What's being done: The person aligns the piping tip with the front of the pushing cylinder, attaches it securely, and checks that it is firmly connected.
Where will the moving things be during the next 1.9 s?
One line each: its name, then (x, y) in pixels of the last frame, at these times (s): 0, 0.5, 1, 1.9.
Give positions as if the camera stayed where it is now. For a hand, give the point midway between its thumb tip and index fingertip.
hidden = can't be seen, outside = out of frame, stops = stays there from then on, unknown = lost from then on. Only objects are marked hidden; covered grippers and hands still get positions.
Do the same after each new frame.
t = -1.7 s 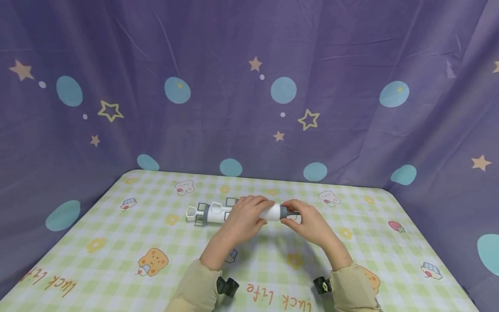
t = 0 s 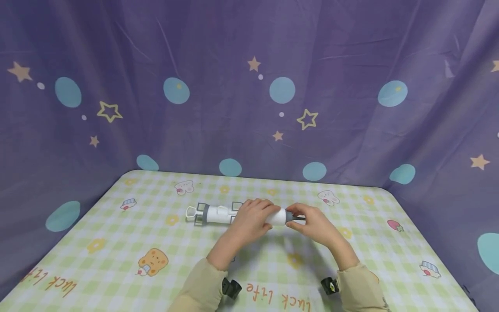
white piping cylinder with plunger: (258, 215) (259, 227) (260, 235) (260, 239)
gray piping tip with collar: (294, 218) (294, 228) (294, 235) (293, 240)
left hand: (270, 216) (271, 227) (272, 237) (272, 242)
right hand: (279, 218) (280, 229) (281, 237) (281, 243)

